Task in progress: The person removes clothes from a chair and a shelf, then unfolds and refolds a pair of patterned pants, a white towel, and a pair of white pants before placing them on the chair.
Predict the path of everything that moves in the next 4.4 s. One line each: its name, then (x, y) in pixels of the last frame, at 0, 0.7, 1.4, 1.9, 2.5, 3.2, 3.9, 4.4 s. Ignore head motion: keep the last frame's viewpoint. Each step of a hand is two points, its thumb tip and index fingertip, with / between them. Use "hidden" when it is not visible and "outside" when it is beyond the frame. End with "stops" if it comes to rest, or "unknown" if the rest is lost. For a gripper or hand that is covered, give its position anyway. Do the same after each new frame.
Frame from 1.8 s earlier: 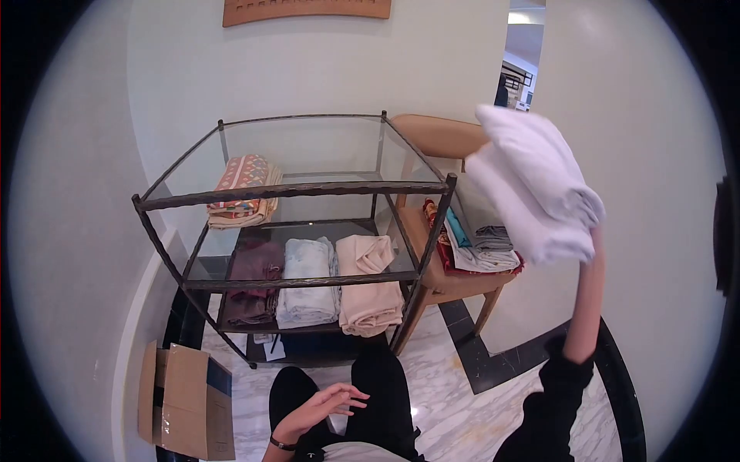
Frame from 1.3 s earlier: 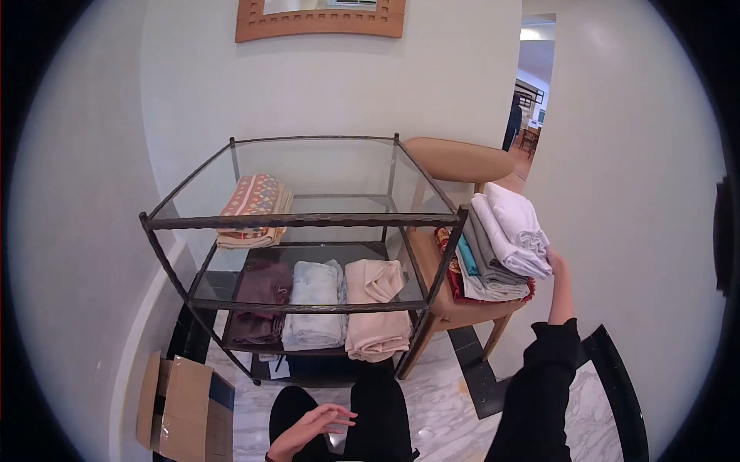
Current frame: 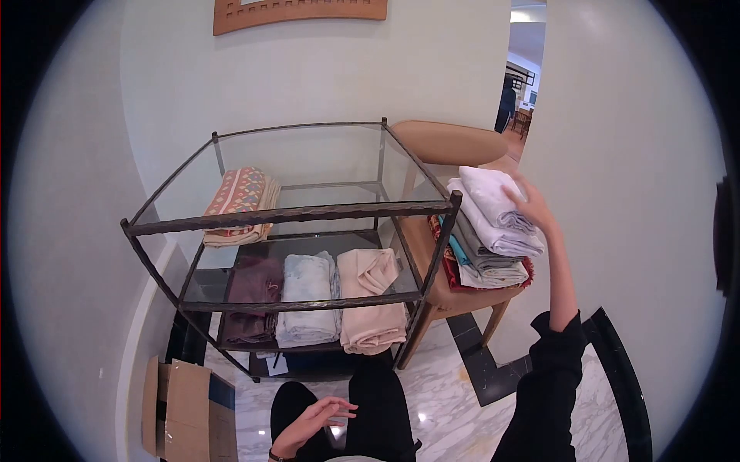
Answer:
white pants: (497, 196) (535, 167) (413, 411) (358, 413) (377, 374) hidden hidden hidden
left hand: (337, 405)/(349, 405) (333, 404)/(346, 403) (414, 441)/(404, 390) (337, 403)/(341, 371) (328, 361)/(339, 313) unknown
right hand: (501, 197)/(517, 172) (555, 159)/(560, 161) (420, 375)/(420, 368) (376, 403)/(369, 364) (378, 348)/(352, 319) unknown

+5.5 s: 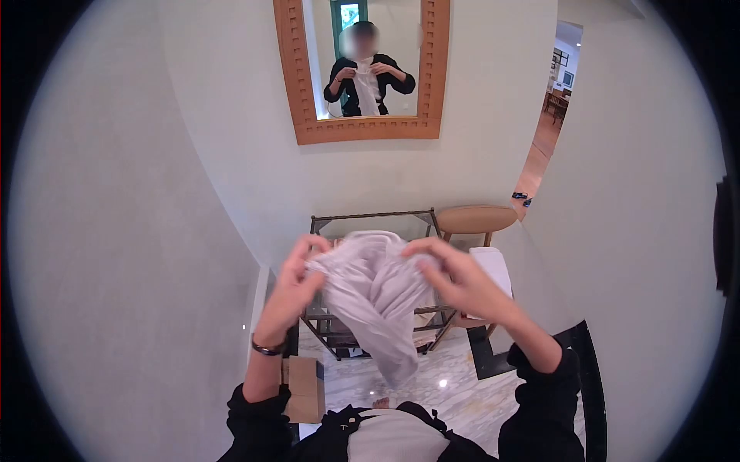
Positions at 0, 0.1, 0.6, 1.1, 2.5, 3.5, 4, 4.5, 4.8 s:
white pants: (372, 295) (369, 293) (381, 273) (401, 304) (406, 306) (400, 288) (418, 260) (391, 296) (386, 305)
left hand: (323, 276)/(330, 253) (288, 266)/(299, 246) (285, 245)/(298, 229) (329, 308)/(326, 298) (356, 297)/(372, 280) (312, 286)/(311, 279) (379, 344)/(408, 323) (366, 287)/(412, 261) (374, 283)/(409, 258)
right hand: (422, 271)/(410, 260) (454, 244)/(444, 232) (476, 196)/(462, 183) (471, 256)/(461, 252) (454, 301)/(469, 292) (457, 248)/(453, 237) (420, 205)/(414, 201) (391, 243)/(382, 241) (416, 266)/(389, 258)

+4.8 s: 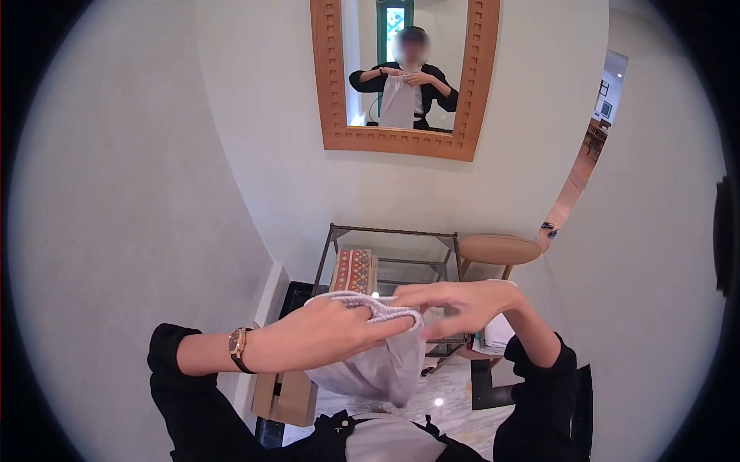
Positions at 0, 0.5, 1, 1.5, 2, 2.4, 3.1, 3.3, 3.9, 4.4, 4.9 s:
white pants: (376, 364) (355, 366) (353, 357) (355, 358) (338, 360) (321, 364) (208, 252) (181, 249) (217, 308) (267, 323) (329, 320)
left hand: (369, 337)/(411, 319) (367, 319)/(369, 282) (345, 309)/(331, 285) (357, 327)/(350, 303) (354, 325)/(342, 302) (338, 325)/(329, 296) (83, 90)/(73, 65) unknown
right hand: (417, 328)/(390, 312) (389, 331)/(368, 303) (376, 327)/(369, 311) (375, 321)/(376, 307) (379, 325)/(379, 308) (357, 337)/(357, 313) (356, 367)/(349, 354) (363, 375)/(358, 365) (422, 348)/(420, 343) (506, 318)/(502, 324) (524, 253)/(523, 257)

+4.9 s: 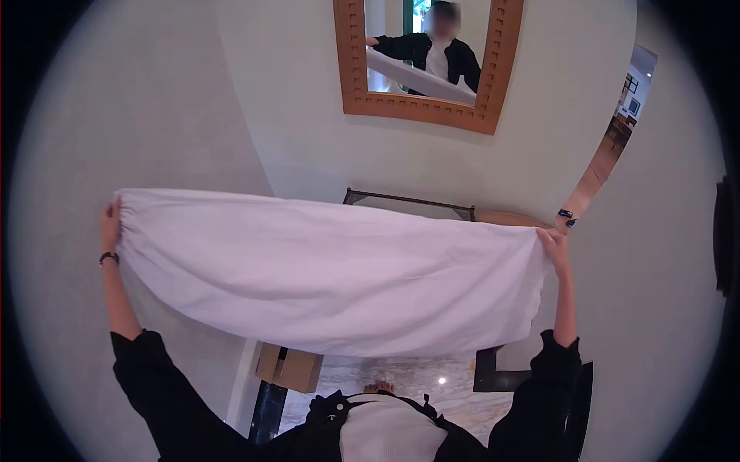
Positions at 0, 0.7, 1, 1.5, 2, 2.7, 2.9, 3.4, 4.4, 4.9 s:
white pants: (335, 277) (350, 293) (396, 296) (416, 320) (461, 296) (395, 273) (391, 281) (388, 247) (379, 291) (413, 283)
left hand: (118, 198)/(119, 210) (225, 223)/(238, 203) (381, 253)/(394, 231) (426, 269)/(416, 252) (348, 342)/(354, 327) (248, 245)/(240, 235) (247, 226)/(243, 221) (248, 210)/(246, 214) (386, 242)/(388, 228) (373, 318)/(363, 293)
right hand: (540, 231)/(538, 235) (478, 234)/(472, 228) (419, 223)/(413, 207) (431, 275)/(430, 199) (543, 226)/(562, 162) (554, 239)/(561, 216) (542, 238)/(546, 216) (528, 234)/(532, 214) (384, 246)/(388, 208) (425, 231)/(435, 221)

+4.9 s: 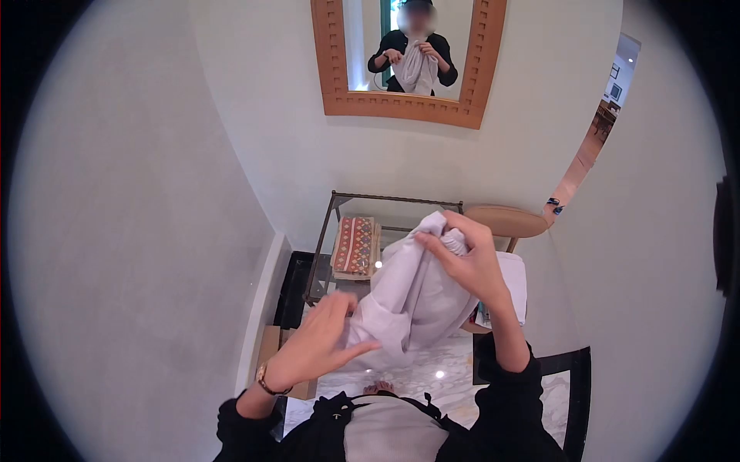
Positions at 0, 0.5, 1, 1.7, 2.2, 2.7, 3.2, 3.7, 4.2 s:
white pants: (410, 295) (430, 283) (417, 287) (405, 290) (391, 326) (374, 301) (374, 298) (364, 302) (371, 299)
left hand: (372, 333)/(359, 308) (332, 341)/(315, 335) (304, 302)/(306, 298) (290, 314)/(289, 307) (376, 301)/(369, 271) (226, 275)/(230, 277) (229, 298)/(215, 266) (201, 299)/(186, 286) (219, 291)/(225, 269)
right hand: (420, 241)/(430, 228) (487, 195)/(487, 206) (481, 213)/(482, 225) (475, 222)/(478, 232) (381, 291)/(390, 274) (528, 245)/(522, 222) (530, 251)/(532, 228) (517, 269)/(517, 240) (515, 254)/(510, 242)

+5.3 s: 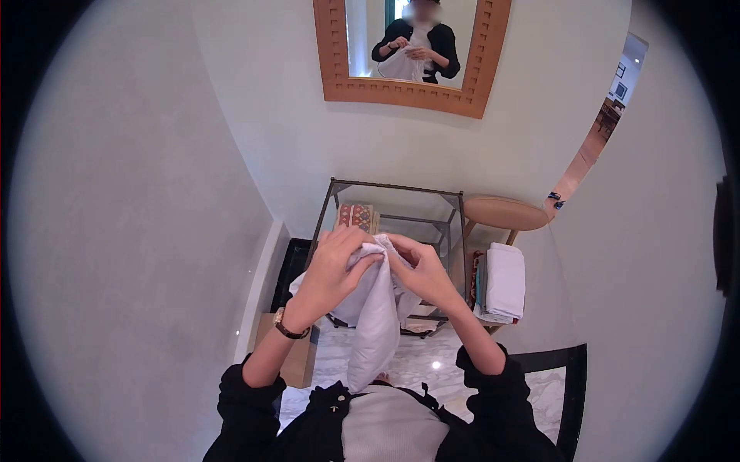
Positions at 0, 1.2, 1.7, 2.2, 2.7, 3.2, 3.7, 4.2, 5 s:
white pants: (370, 306) (378, 264) (384, 270) (401, 223) (396, 274) (395, 272) (394, 272) (398, 256) (404, 245)
left hand: (375, 259)/(369, 246) (309, 267)/(308, 248) (325, 217)/(315, 201) (343, 261)/(347, 253) (350, 316)/(360, 308) (353, 291)/(372, 277) (353, 295)/(377, 278) (365, 254)/(359, 265) (381, 239)/(371, 227)
right hand: (383, 253)/(379, 237) (457, 241)/(452, 221) (448, 218)/(444, 210) (459, 264)/(446, 250) (437, 324)/(426, 305) (440, 308)/(432, 284) (434, 305)/(421, 280) (430, 266)/(432, 269) (433, 239)/(446, 231)

